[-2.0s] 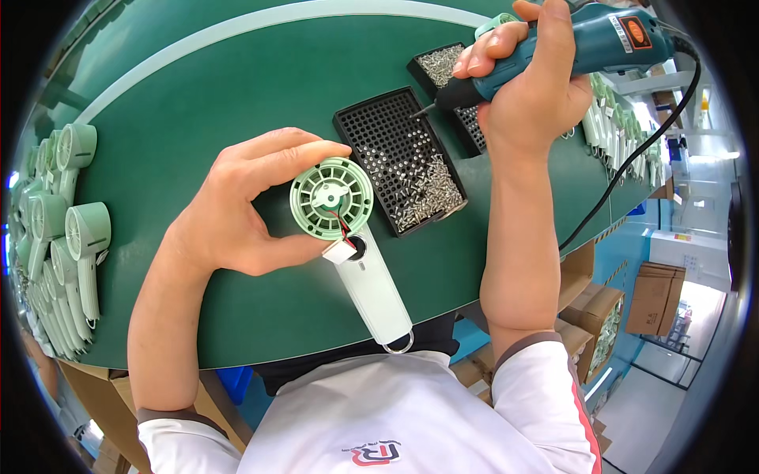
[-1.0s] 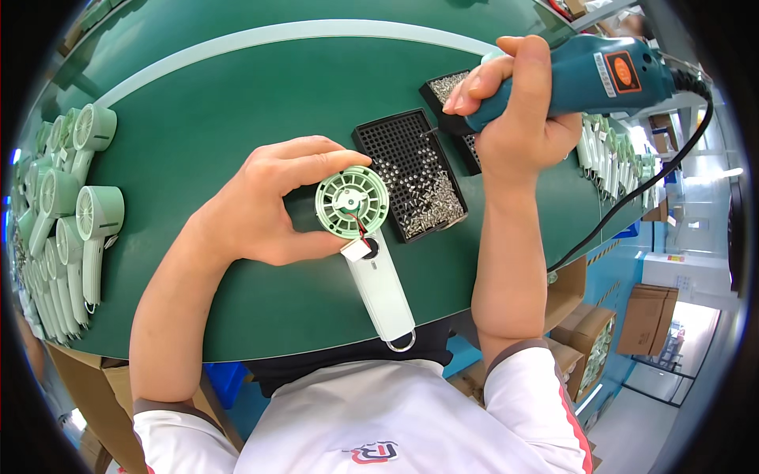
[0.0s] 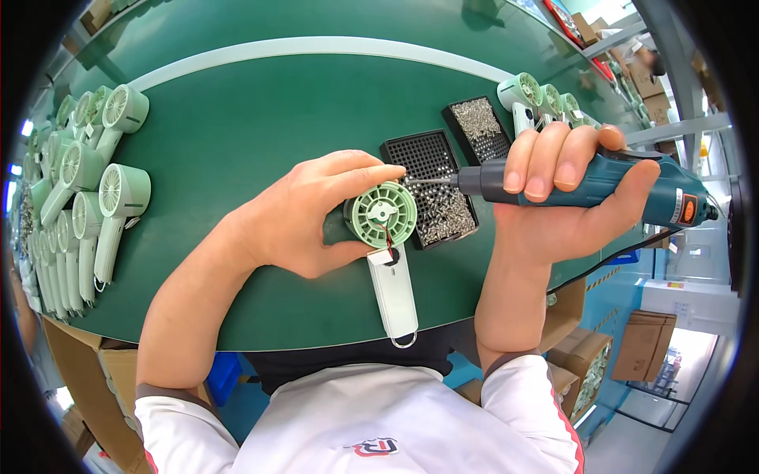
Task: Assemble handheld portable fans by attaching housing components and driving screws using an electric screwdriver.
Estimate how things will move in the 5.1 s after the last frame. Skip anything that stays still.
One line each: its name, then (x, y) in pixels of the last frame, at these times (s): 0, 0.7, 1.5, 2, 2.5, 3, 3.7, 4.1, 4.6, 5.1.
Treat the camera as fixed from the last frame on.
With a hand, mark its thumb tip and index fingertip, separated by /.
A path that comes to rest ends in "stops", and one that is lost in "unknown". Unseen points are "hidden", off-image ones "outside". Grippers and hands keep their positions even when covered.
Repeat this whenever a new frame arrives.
teal electric screwdriver: (593, 184) (585, 189) (593, 193) (600, 195) (577, 178) (571, 169) (543, 184) (522, 183) (559, 162) (576, 126)
left hand: (364, 243)/(404, 173) (392, 200)/(392, 183) (364, 212)/(401, 166) (361, 254)/(407, 178) (362, 244)/(405, 173) (365, 244)/(406, 173) (372, 245)/(404, 177) (372, 243)/(403, 176) (364, 245)/(402, 178) (355, 247)/(399, 176)
right hand: (657, 183)/(616, 132) (658, 192)/(618, 136) (656, 193)/(615, 122) (663, 178)/(590, 93) (638, 149)/(532, 66) (618, 140)/(512, 73) (557, 160)/(479, 123) (536, 153)/(462, 141) (510, 154)/(447, 125) (569, 91)/(533, 73)

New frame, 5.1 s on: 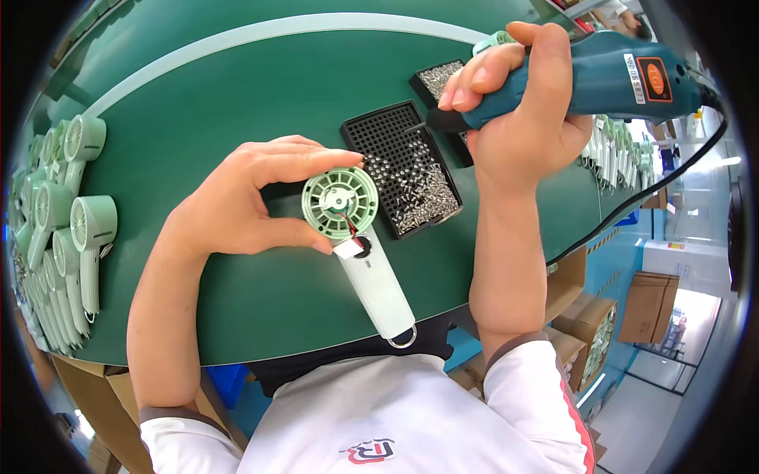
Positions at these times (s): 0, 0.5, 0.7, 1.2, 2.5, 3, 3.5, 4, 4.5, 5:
teal electric screwdriver: (569, 85) (561, 75) (555, 72) (550, 65) (559, 145) (533, 134) (573, 159) (590, 180) stops
right hand: (558, 44)/(510, 25) (543, 25)/(509, 27) (534, 25)/(502, 27) (512, 27)/(490, 30) (670, 98)/outside (638, 99)/outside (697, 185)/(617, 45) (703, 212)/(668, 85) (699, 198)/(655, 73) (695, 200)/(643, 60)

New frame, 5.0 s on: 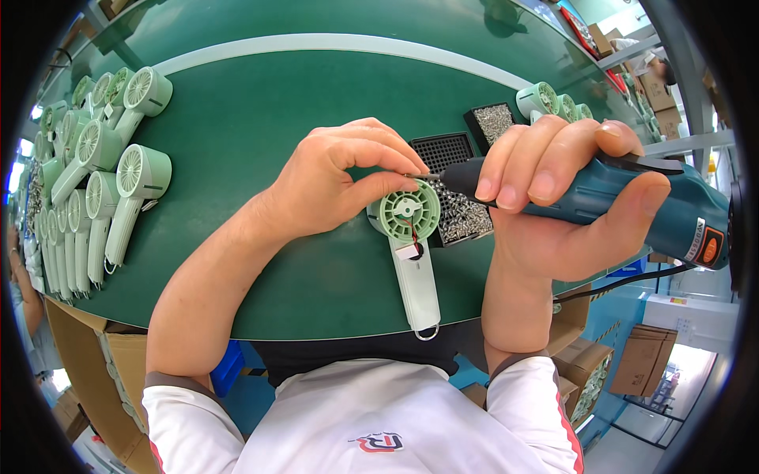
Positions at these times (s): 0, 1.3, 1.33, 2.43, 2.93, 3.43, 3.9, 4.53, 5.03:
mint green handheld fan: (412, 255) (413, 250) (413, 250) (414, 252) (416, 242) (429, 243) (386, 226) (390, 221) (396, 203)
teal electric screwdriver: (599, 193) (577, 151) (576, 151) (500, 115) (467, 95) (519, 118) (582, 208) (574, 227) (569, 235)
left hand: (406, 185)/(416, 177) (385, 233)/(417, 172) (385, 234)/(416, 172) (387, 235)/(409, 171) (388, 227)/(410, 160) (406, 234)/(422, 173) (353, 212)/(383, 153) (373, 207)/(378, 158) (371, 164)/(359, 151)
right hand: (668, 213)/(625, 128) (612, 111)/(520, 53) (611, 111)/(519, 54) (472, 66)/(440, 70) (482, 57)/(442, 93) (476, 95)/(458, 97) (575, 193)/(574, 194) (566, 219)/(580, 233) (436, 260)/(472, 219)

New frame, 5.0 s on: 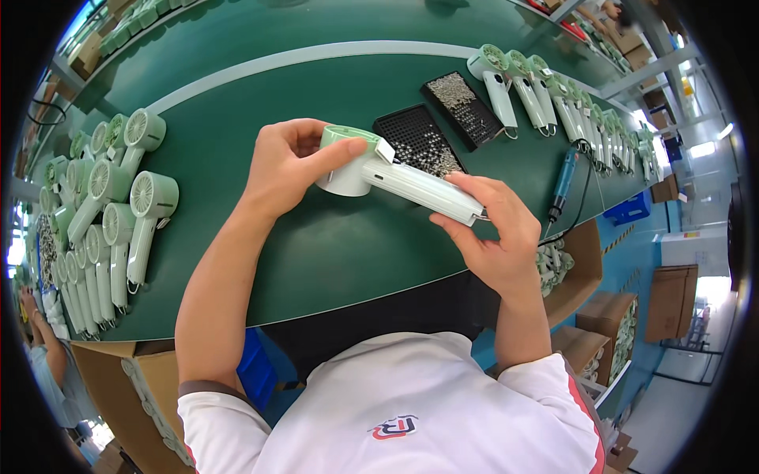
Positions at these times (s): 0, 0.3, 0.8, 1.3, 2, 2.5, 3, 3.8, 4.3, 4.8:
mint green handheld fan: (388, 175) (391, 173) (415, 176) (418, 179) (450, 248) (547, 295) (560, 286) (549, 282) (557, 283) hidden
left hand: (359, 146)/(348, 141) (358, 149)/(346, 130) (371, 209)/(372, 118) (372, 211)/(372, 123) (398, 259)/(432, 219) (522, 284)/(554, 249) (504, 244)/(525, 211) (497, 254)/(521, 211) (448, 252)/(486, 203) (503, 251)/(524, 223)
right hand: (436, 220)/(457, 173) (442, 212)/(458, 176) (466, 212)/(484, 175) (469, 214)/(487, 178) (455, 275)/(483, 228) (554, 311)/(564, 297) (558, 289)/(560, 286) (542, 286)/(544, 283) (550, 293)/(551, 289) (544, 287)/(544, 282)

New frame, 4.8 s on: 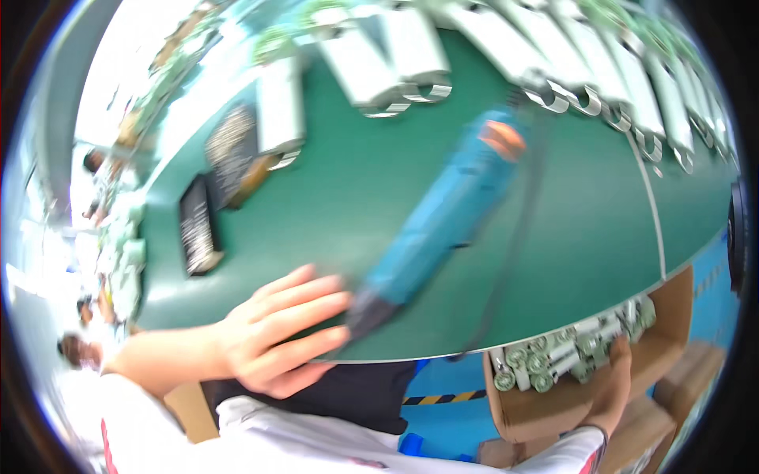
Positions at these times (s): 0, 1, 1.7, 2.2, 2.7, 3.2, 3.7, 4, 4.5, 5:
teal electric screwdriver: (441, 219) (441, 219) (441, 219) (441, 219) (441, 219) (441, 219) (441, 219) (531, 196) (80, 44) (97, 131)
mint green handheld fan: hidden (112, 277) (105, 280) (124, 259) (115, 263) (125, 254) (134, 238) (153, 226) (157, 213) (153, 215)
left hand: (322, 355)/(343, 324) (133, 280)/(120, 270) (129, 285)/(128, 275) (142, 263)/(155, 256) (123, 273)/(145, 260) (137, 256)/(158, 249) (156, 254)/(177, 250) (171, 241)/(192, 241) (175, 222)/(198, 223) (169, 234)/(192, 232)
right hand: (605, 330)/(608, 323) (321, 393)/(308, 387) (149, 322)/(144, 316) (147, 293)/(159, 267) (146, 297)/(150, 279) (153, 279)/(164, 281) (168, 271)/(182, 257) (485, 182)/(547, 232) unknown

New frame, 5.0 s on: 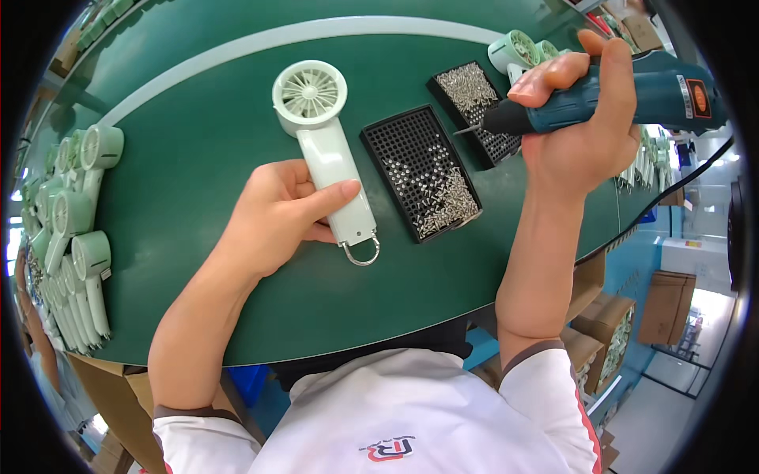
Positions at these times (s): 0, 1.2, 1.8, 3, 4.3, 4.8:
teal electric screwdriver: (605, 100) (565, 79) (571, 83) (515, 204) (596, 90) (353, 148)
mint green handheld fan: (325, 148) (328, 147) (330, 147) (334, 146) (320, 140) (294, 222)
left hand: (358, 182)/(350, 184) (360, 180)/(354, 182) (362, 179)/(354, 183) (363, 178)/(357, 186) (333, 202)/(302, 201) (278, 274)/(260, 253)
right hand: (628, 60)/(572, 22) (551, 23)/(518, 36) (561, 44)/(524, 33) (602, 169)/(445, 92) (511, 35)/(483, 38) (303, 186)/(354, 177)

